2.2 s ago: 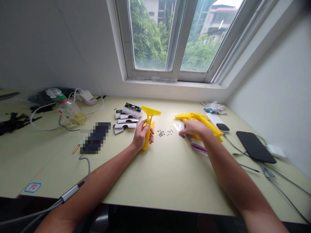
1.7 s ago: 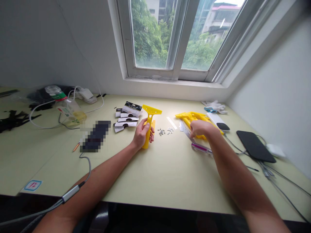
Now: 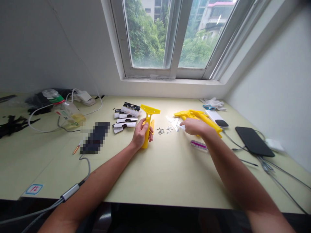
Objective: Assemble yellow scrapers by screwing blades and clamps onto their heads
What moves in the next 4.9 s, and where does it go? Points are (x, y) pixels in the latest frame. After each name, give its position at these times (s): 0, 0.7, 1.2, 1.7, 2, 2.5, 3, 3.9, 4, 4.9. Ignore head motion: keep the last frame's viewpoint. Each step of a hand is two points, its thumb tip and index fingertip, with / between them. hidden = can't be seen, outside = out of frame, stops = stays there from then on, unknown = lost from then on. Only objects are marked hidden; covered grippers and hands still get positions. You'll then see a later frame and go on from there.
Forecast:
yellow scraper body: (147, 124) (147, 124) (147, 124) (148, 124) (148, 124) (147, 125) (148, 124) (151, 125) (153, 127) (158, 138)
steel scraper blade: hidden hidden hidden hidden hidden hidden (183, 127) (181, 113) (180, 111) (172, 122)
left hand: (149, 123)/(150, 120) (149, 123)/(150, 120) (150, 123)/(150, 120) (150, 123)/(150, 120) (150, 123)/(150, 120) (150, 123)/(150, 120) (150, 123)/(150, 121) (153, 125)/(153, 121) (155, 127)/(155, 123) (164, 138)/(164, 134)
right hand: (187, 129)/(180, 129) (184, 124)/(186, 121) (177, 122)/(176, 123) (179, 126)/(176, 116) (180, 130)/(174, 118) (181, 129)/(174, 118) (181, 123)/(179, 118) (178, 113)/(178, 114) (178, 112)/(178, 111) (170, 122)/(170, 123)

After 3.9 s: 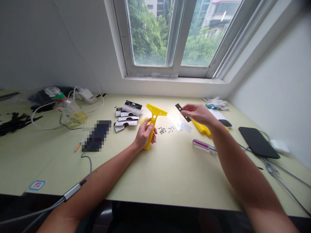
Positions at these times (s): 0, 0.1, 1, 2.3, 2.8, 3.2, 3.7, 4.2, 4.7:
yellow scraper body: (153, 124) (155, 126) (160, 137) (147, 136) (144, 136) (143, 133) (148, 129) (152, 134) (152, 134)
steel scraper blade: (183, 113) (183, 111) (174, 121) (152, 117) (149, 115) (146, 114) (152, 111) (159, 118) (160, 118)
yellow clamp plate: hidden hidden hidden hidden hidden (153, 125) (170, 104) (178, 109) (171, 117)
left hand: (155, 124)/(155, 121) (157, 126)/(157, 122) (166, 138)/(166, 133) (151, 112)/(149, 120) (148, 112)/(146, 118) (145, 109)/(143, 116) (152, 107)/(150, 113) (158, 113)/(157, 118) (161, 117)/(158, 119)
right hand: (181, 112)/(180, 113) (180, 111)/(180, 111) (172, 122)/(172, 123) (165, 128)/(164, 129) (159, 126)/(158, 124) (151, 128)/(153, 128) (174, 102)/(175, 101) (175, 104)/(177, 96) (170, 116)/(165, 113)

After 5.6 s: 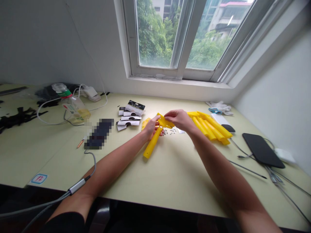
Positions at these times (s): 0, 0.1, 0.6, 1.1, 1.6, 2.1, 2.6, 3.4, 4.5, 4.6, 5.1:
yellow scraper body: (155, 137) (156, 137) (156, 137) (156, 138) (156, 136) (147, 130) (149, 131) (153, 138) (153, 127) (154, 126) (148, 122)
steel scraper blade: (165, 120) (165, 121) (165, 120) (166, 121) (168, 120) (157, 112) (161, 114) (170, 125) (172, 121) (172, 120) (166, 113)
yellow clamp plate: (166, 122) (165, 122) (165, 122) (166, 123) (167, 122) (156, 115) (160, 117) (168, 126) (170, 122) (170, 121) (165, 116)
left hand: (161, 116)/(163, 121) (162, 116)/(162, 121) (165, 118)/(163, 121) (170, 122)/(165, 123) (170, 121)/(166, 123) (159, 115)/(156, 115) (160, 118)/(159, 117) (170, 128)/(169, 128) (165, 125)/(170, 119) (164, 124)/(170, 120) (157, 118)/(164, 115)
right hand: (166, 118)/(164, 118) (166, 119)/(163, 119) (165, 119)/(165, 118) (166, 120)/(166, 122) (168, 119)/(167, 121) (171, 125)/(169, 126) (173, 131)/(170, 131) (167, 121)/(167, 121) (168, 114)/(169, 114) (169, 112)/(168, 114) (169, 129)/(168, 128)

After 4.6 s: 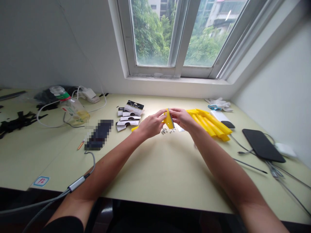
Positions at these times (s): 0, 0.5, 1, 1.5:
yellow scraper body: (153, 126) (147, 121) (146, 119) (150, 124)
steel scraper blade: (171, 118) (164, 112) (162, 108) (160, 103)
yellow clamp plate: (169, 120) (163, 114) (156, 110) (159, 107)
left hand: (163, 123)/(169, 118) (156, 117)/(162, 114) (155, 114)/(161, 106) (163, 112)/(159, 108)
right hand: (168, 111)/(167, 112) (168, 127)/(167, 127) (168, 128)/(167, 130) (170, 110)/(168, 110)

